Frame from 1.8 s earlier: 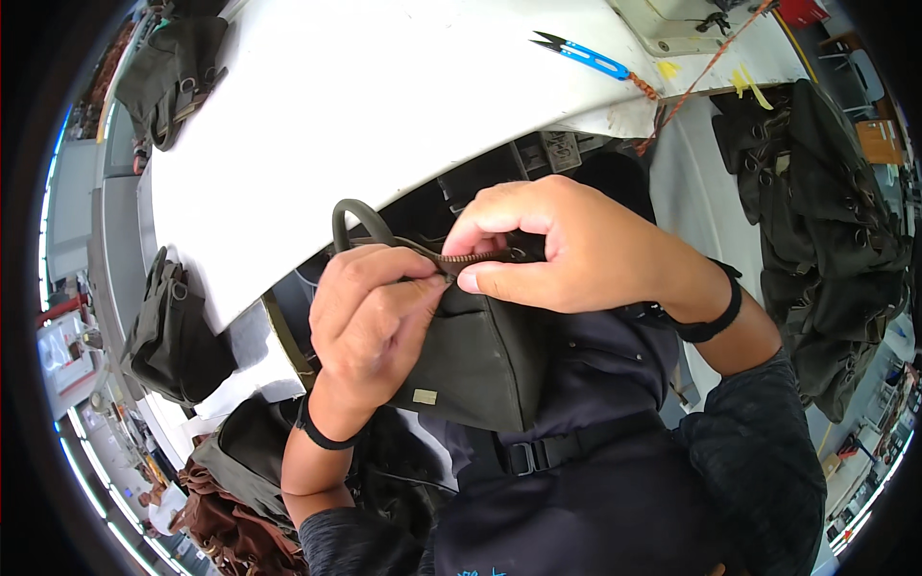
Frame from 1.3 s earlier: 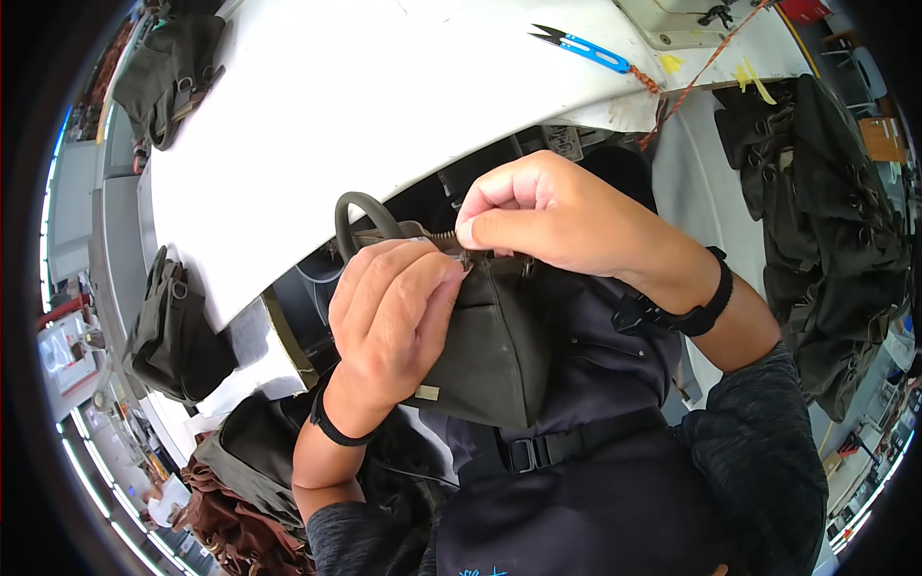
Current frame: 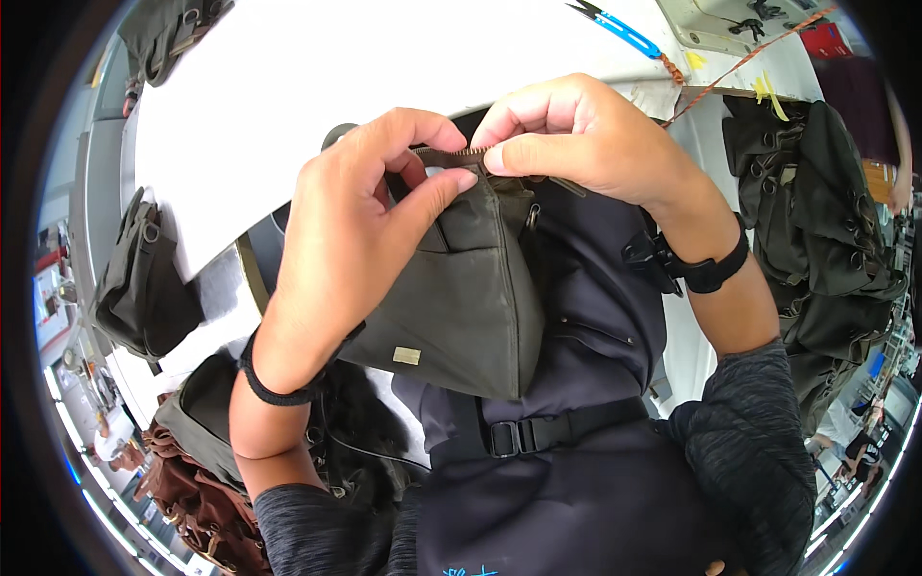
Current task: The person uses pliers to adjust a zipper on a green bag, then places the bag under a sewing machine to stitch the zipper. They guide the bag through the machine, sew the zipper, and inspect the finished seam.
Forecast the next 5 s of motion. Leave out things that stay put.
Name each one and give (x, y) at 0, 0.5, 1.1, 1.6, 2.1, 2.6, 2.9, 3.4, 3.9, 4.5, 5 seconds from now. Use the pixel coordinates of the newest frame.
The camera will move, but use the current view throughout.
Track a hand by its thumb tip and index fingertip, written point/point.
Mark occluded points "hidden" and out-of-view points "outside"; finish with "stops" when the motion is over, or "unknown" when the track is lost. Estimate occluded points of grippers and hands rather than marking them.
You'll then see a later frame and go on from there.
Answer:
olive green zippered handbag: (439, 281) (439, 285) (435, 286) (445, 287) (439, 295) (427, 288) (426, 286) (424, 332) (288, 369) (314, 87) (332, 55)
left hand: (452, 180)/(445, 142) (460, 176)/(460, 133) (459, 185)/(451, 155) (455, 204)/(453, 190) (470, 208)/(471, 188) (469, 190)/(473, 169) (399, 189)/(412, 164) (326, 272)/(335, 240) (141, 235)/(148, 178) outside outside
right hand: (495, 158)/(478, 165) (494, 175)/(478, 161) (499, 177)/(490, 167) (516, 194)/(513, 182) (513, 207)/(516, 191) (510, 180)/(521, 186) (522, 173)/(536, 182) (551, 253)/(564, 256) (549, 319)/(558, 311) (466, 167)/(498, 179) (435, 1)/(469, 37)

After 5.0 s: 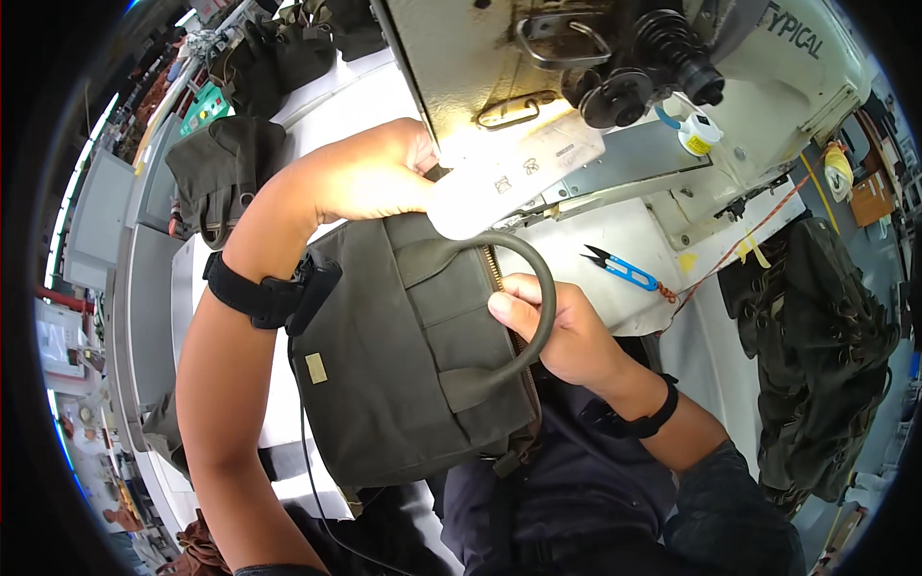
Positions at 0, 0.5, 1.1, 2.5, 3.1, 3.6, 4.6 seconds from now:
olive green zippered handbag: (415, 346) (427, 373) (426, 366) (452, 335) (451, 324) (454, 317) (472, 338)
left hand: (433, 205)/(434, 195) (494, 241)/(477, 190) (447, 221)/(448, 165) (480, 396)/(487, 332) (433, 224)/(429, 217) (450, 180)/(464, 138) (489, 226)/(484, 197)
right hand: (489, 307)/(515, 335) (489, 324)/(488, 332) (489, 313)/(494, 327) (501, 283)/(496, 303) (502, 225)/(488, 242) (509, 254)/(493, 255) (511, 255)/(496, 223)

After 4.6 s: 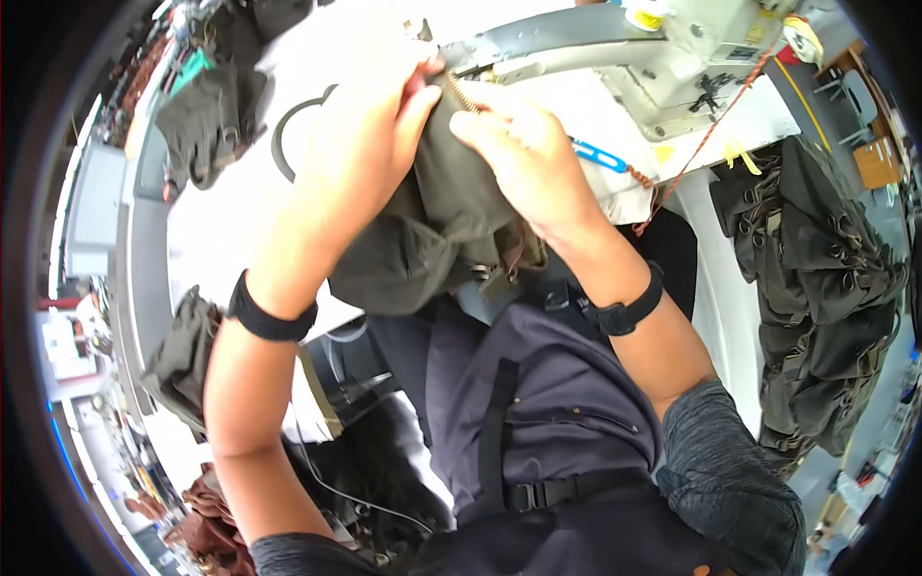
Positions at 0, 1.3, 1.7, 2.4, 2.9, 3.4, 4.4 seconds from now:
olive green zippered handbag: (425, 209) (425, 190) (422, 193) (419, 198) (415, 193) (422, 192) (407, 165)
left hand: (432, 96)/(427, 72) (426, 121)/(413, 102) (428, 106)/(419, 98) (428, 125)/(411, 102) (412, 114)/(405, 104) (409, 112)/(402, 113) (450, 188)/(437, 108)
right hand: (457, 122)/(447, 101) (452, 129)/(436, 105) (452, 130)/(433, 107) (452, 130)/(438, 106) (456, 129)/(441, 103) (458, 123)/(439, 123) (461, 109)/(480, 151)

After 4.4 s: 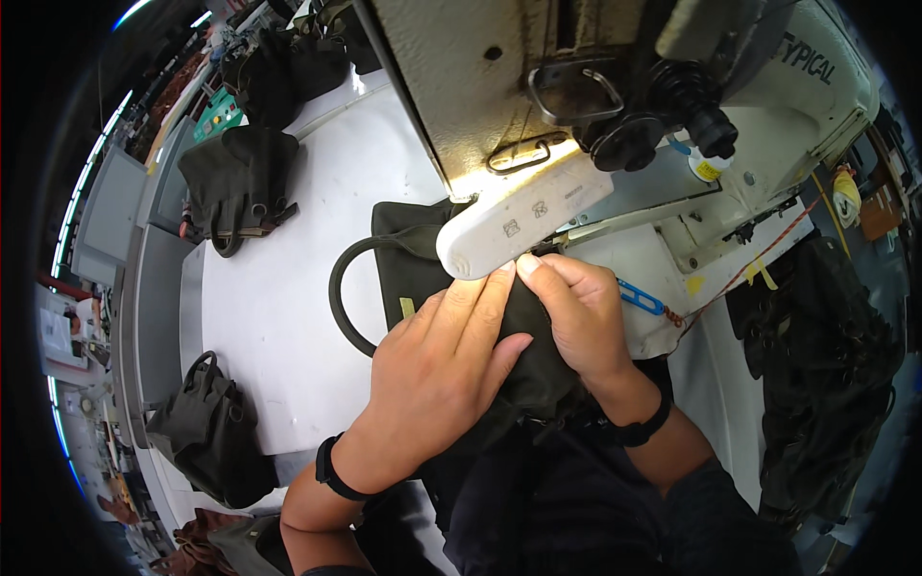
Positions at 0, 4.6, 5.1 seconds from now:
sewing machine handwheel: hidden (854, 83) (874, 105)
left hand: (509, 343)/(506, 267) (447, 319)/(498, 257) (440, 317)/(497, 251)

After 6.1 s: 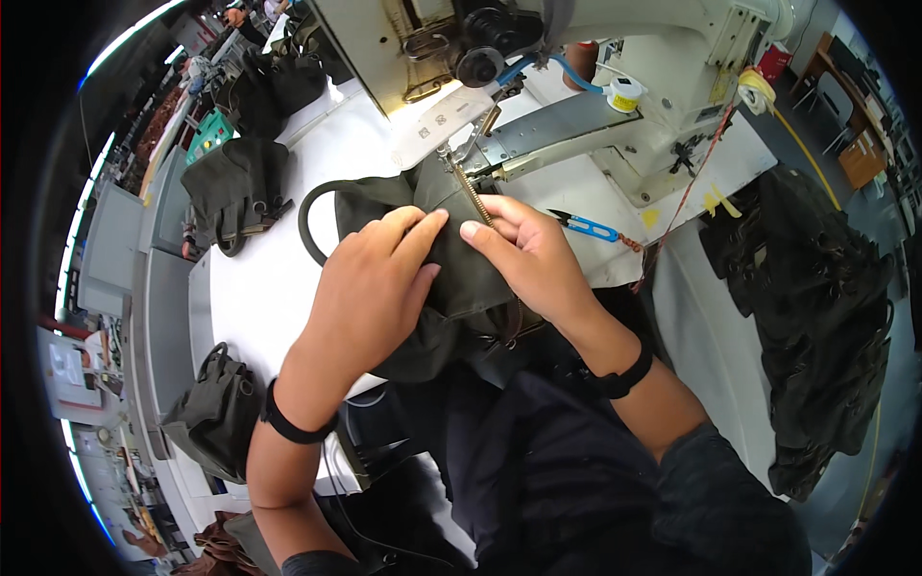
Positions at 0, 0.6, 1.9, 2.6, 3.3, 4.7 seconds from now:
olive green zippered handbag: (439, 271) (432, 258) (452, 242) (449, 251) (449, 257) (489, 261)
left hand: (430, 276)/(449, 206) (513, 307)/(462, 209) (505, 270)/(454, 186) (500, 314)/(484, 265) (489, 289)/(478, 266) (481, 261)/(499, 238)
right hand: (469, 223)/(458, 212) (472, 227)/(448, 213) (467, 208)/(447, 213) (529, 257)/(511, 264) (522, 263)/(501, 271) (522, 272)/(510, 261)

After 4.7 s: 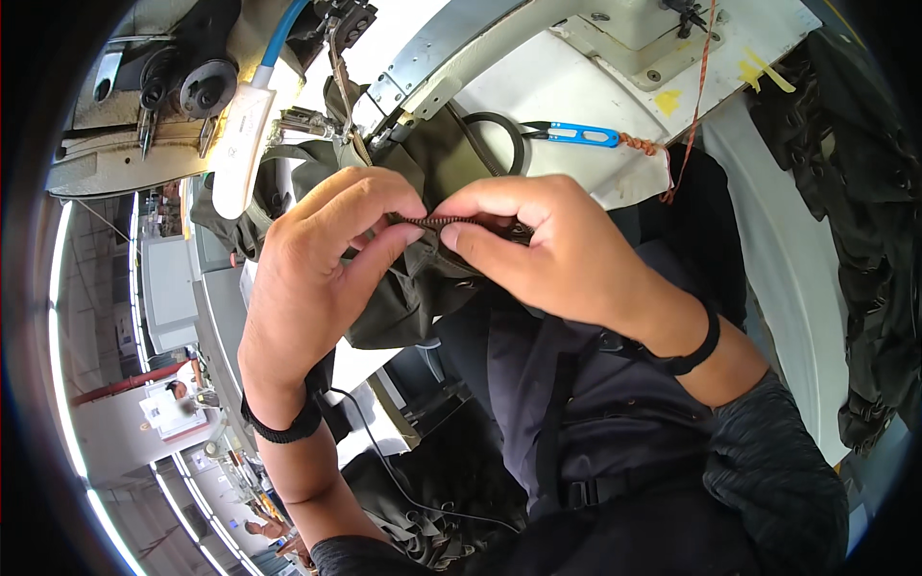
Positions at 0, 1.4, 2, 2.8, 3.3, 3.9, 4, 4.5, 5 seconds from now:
olive green zippered handbag: (411, 238) (402, 259) (394, 275) (395, 266) (369, 235) (360, 240) (358, 239) (359, 236) (354, 242)
left hand: (405, 238)/(410, 209) (411, 231)/(412, 209) (431, 211)/(443, 167) (410, 195)/(431, 155) (459, 292)/(410, 220) (454, 285)/(413, 211) (452, 284)/(402, 209) (452, 274)/(390, 198) (449, 269)/(385, 177)
right hand: (455, 239)/(446, 224) (461, 223)/(455, 223) (456, 206)/(456, 211) (439, 214)/(460, 222) (433, 228)/(454, 252) (450, 223)/(459, 257) (445, 230)/(460, 265) stops

